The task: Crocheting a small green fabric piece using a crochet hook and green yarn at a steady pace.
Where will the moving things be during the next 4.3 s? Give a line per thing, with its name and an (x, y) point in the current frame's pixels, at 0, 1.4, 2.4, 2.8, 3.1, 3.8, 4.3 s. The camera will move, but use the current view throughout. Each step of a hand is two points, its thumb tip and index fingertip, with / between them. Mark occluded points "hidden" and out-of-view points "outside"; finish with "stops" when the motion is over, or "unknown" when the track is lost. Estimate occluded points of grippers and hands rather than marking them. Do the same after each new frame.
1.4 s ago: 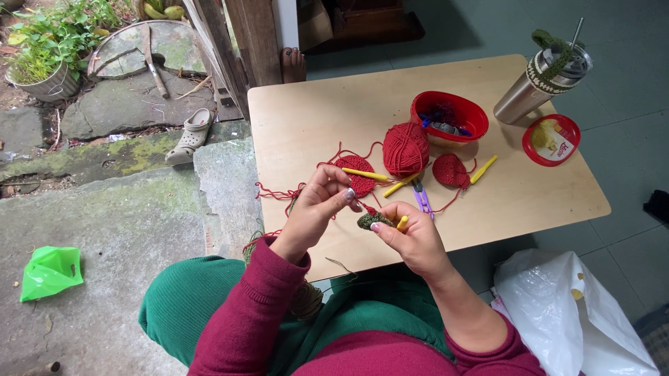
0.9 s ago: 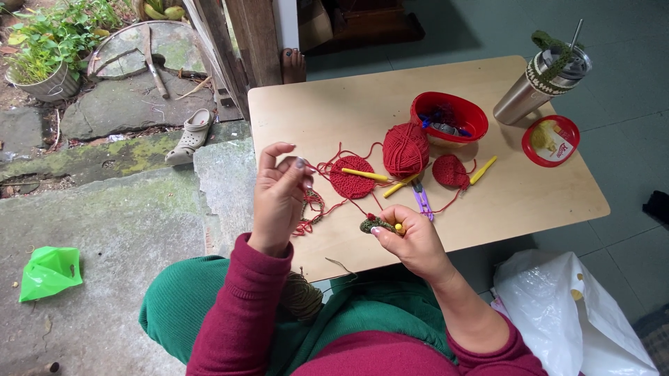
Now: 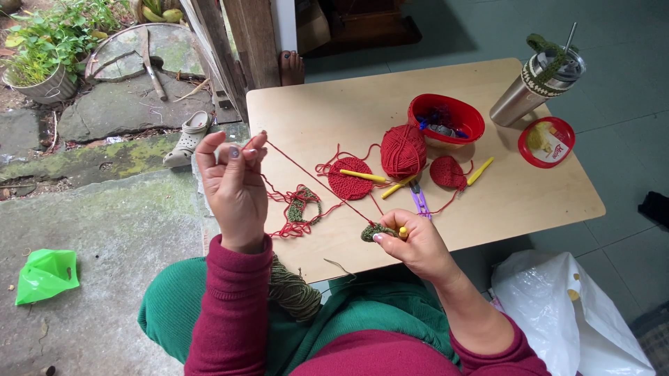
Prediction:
small green crochet piece: (376, 233) (376, 217) (377, 232) (381, 228) (380, 230) (378, 229) (378, 219)
yellow crochet hook: (402, 231) (415, 220) (408, 223) (423, 220) (409, 235) (401, 237) (397, 229)
loose red yarn strand: (293, 164) (276, 201) (279, 208) stops
left hand: (234, 151)/(218, 135) (337, 212)/(347, 207) (372, 232)/(376, 231) (371, 228)/(373, 228) (374, 231)/(375, 230) (376, 231)/(376, 231) (372, 221)/(372, 216)
right hand: (378, 241)/(375, 235) (383, 222)/(381, 215) (382, 226)/(378, 227) (392, 220)/(382, 220) (382, 227)/(375, 217) (387, 227)/(383, 228) (383, 221)/(381, 220)

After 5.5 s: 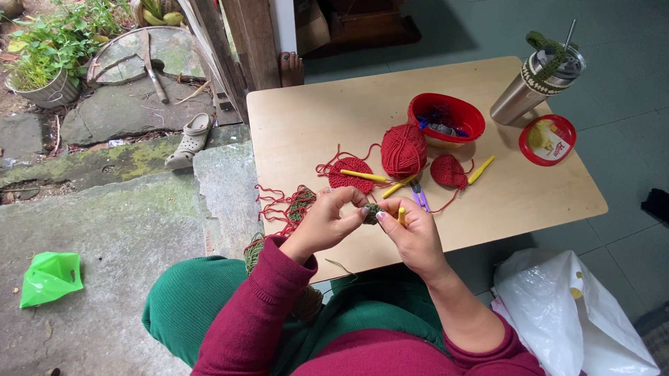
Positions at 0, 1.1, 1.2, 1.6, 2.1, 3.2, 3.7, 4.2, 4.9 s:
small green crochet piece: (372, 213) (374, 223) (375, 224) (376, 228) (378, 227) (373, 220) (348, 194) (336, 189) (250, 174)
yellow crochet hook: (401, 216) (403, 221) (404, 221) (408, 224) (414, 223) (420, 221) (394, 258) (357, 265) (292, 201)
left hand: (364, 214)/(366, 212) (369, 222)/(367, 220) (369, 223)/(368, 220) (369, 225)/(371, 223) (373, 226)/(375, 227) (364, 218)/(367, 217) (338, 193)/(344, 193) (322, 186)/(328, 186) (232, 176)/(236, 173)
right hand: (379, 214)/(374, 206) (381, 219)/(375, 217) (382, 219)/(376, 219) (382, 223)/(377, 224) (386, 222)/(376, 224) (393, 218)/(385, 212) (374, 242)/(373, 234) (349, 263)/(357, 251) (292, 198)/(289, 193)

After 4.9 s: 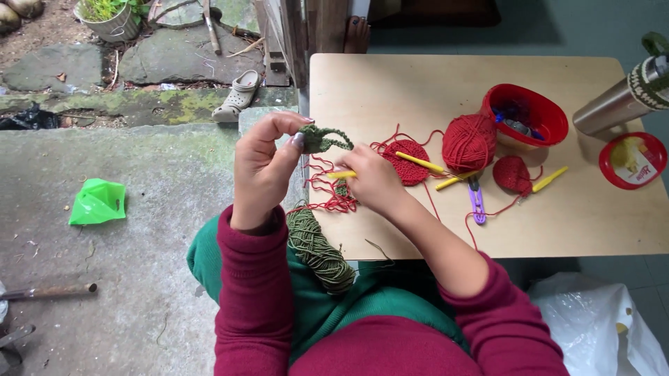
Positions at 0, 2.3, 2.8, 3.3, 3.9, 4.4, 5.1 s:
small green crochet piece: (319, 139) (315, 121) (354, 133) (385, 153) (385, 195) (398, 194) (397, 194)
yellow crochet hook: (341, 174) hidden hidden hidden (441, 184) (460, 187) (446, 201)
loose red yarn strand: (330, 188) hidden hidden (510, 239) (437, 230) stops
left hand: (300, 138)/(304, 135) (298, 117)/(306, 113) (342, 128)/(346, 125) (374, 150)/(383, 146) (384, 182)/(399, 159) (409, 201)/(408, 192) (404, 201)/(403, 195)

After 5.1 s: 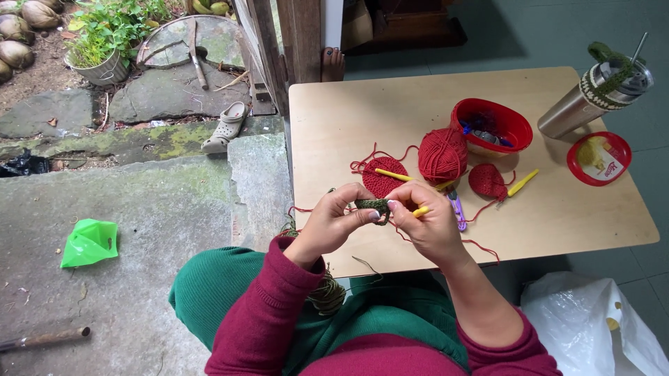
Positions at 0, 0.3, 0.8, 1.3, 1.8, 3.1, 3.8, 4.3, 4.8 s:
small green crochet piece: (374, 208) (378, 210) (387, 226) (355, 202) (356, 196) (356, 209) (370, 233) (379, 235) (353, 211)
yellow crochet hook: (420, 211) (450, 201) (440, 195) (538, 189) (584, 210) (608, 258) (459, 234) (456, 237) (618, 205)
loose red yarn strand: (402, 232) (413, 227) (414, 232) (455, 182) (480, 191) (430, 224) stops
left hand: (381, 214)/(381, 208) (384, 214)/(385, 209) (391, 230)/(389, 226) (351, 197)/(353, 196) (349, 191)/(355, 186) (350, 206)/(356, 205) (370, 237)/(369, 234) (383, 240)/(377, 237) (348, 212)/(346, 210)
right hand: (388, 203)/(384, 201) (412, 194)/(396, 194) (399, 192)/(381, 198) (522, 164)/(512, 162) (550, 195)/(557, 197) (590, 228)/(571, 226) (436, 232)/(440, 220) (425, 231)/(429, 226) (575, 211)/(573, 199)

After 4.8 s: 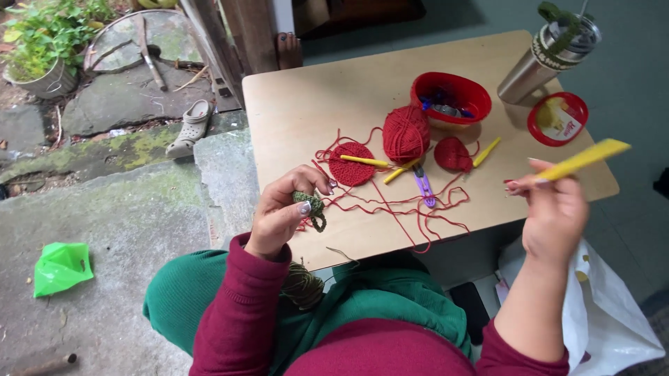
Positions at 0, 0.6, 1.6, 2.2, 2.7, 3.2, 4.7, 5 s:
small green crochet piece: (311, 206) (320, 209) (332, 211) (332, 210) (357, 225) (357, 231) (355, 187) (356, 194)
yellow crochet hook: (570, 165) (503, 152) (493, 160) stops
yellow crochet hook: (366, 161) (366, 161) (436, 142) (419, 208) (409, 228) (396, 241) (425, 247) (422, 250)
loose red yarn strand: (397, 210) (397, 210) (397, 210) (397, 210) (362, 206) (362, 207) (358, 214) (355, 213)
left hand: (305, 207)/(305, 205) (320, 210)/(314, 209) (329, 208)/(328, 209) (327, 204)/(328, 206) (361, 229)/(359, 226) (362, 235)/(357, 232) (346, 203)/(350, 199) (362, 220)/(355, 210)
right hand: (535, 175)/(531, 163) (491, 165)/(505, 156) (424, 168)/(431, 162) (391, 204)/(395, 194) (379, 209)/(393, 203) (369, 213)/(377, 209) (386, 233)/(397, 225) (384, 234)/(396, 228)

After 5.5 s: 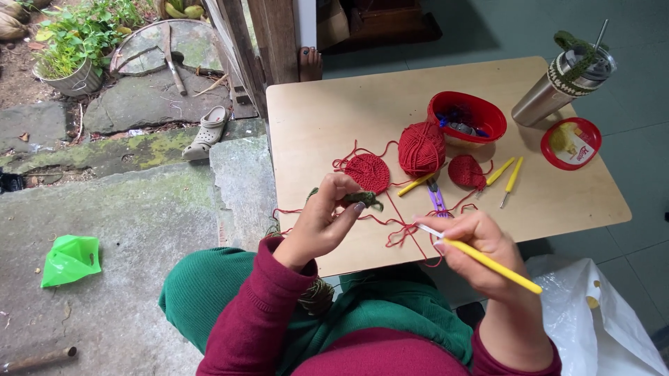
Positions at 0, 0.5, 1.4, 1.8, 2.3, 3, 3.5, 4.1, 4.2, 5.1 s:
small green crochet piece: (362, 200) (382, 239) (383, 215) (386, 213) (394, 212) (394, 224) (379, 208) (369, 206) (368, 207) (368, 197)
yellow crochet hook: (482, 259) (437, 262) (437, 260) (430, 267) (421, 282) (426, 278) (419, 237) (407, 186) (404, 187) (421, 214)
loose red yarn strand: (399, 231) (385, 219) (392, 225) (394, 223) (392, 228) stops
left hand: (358, 205)/(358, 187) (377, 226)/(387, 211) (378, 219)/(378, 214) (380, 218)/(379, 210) (391, 231)/(390, 220) (392, 233)/(388, 225) (376, 211)/(377, 199) (367, 201)/(372, 193) (366, 201)/(372, 193) (360, 198)/(366, 187)
right hand: (436, 246)/(447, 244) (401, 244)/(409, 240) (401, 242)/(409, 238) (396, 240)/(404, 238) (395, 250)/(402, 251) (395, 251)/(404, 248) (392, 223)/(395, 214) (385, 194)/(383, 182) (382, 194)/(380, 183) (391, 209)/(386, 200)

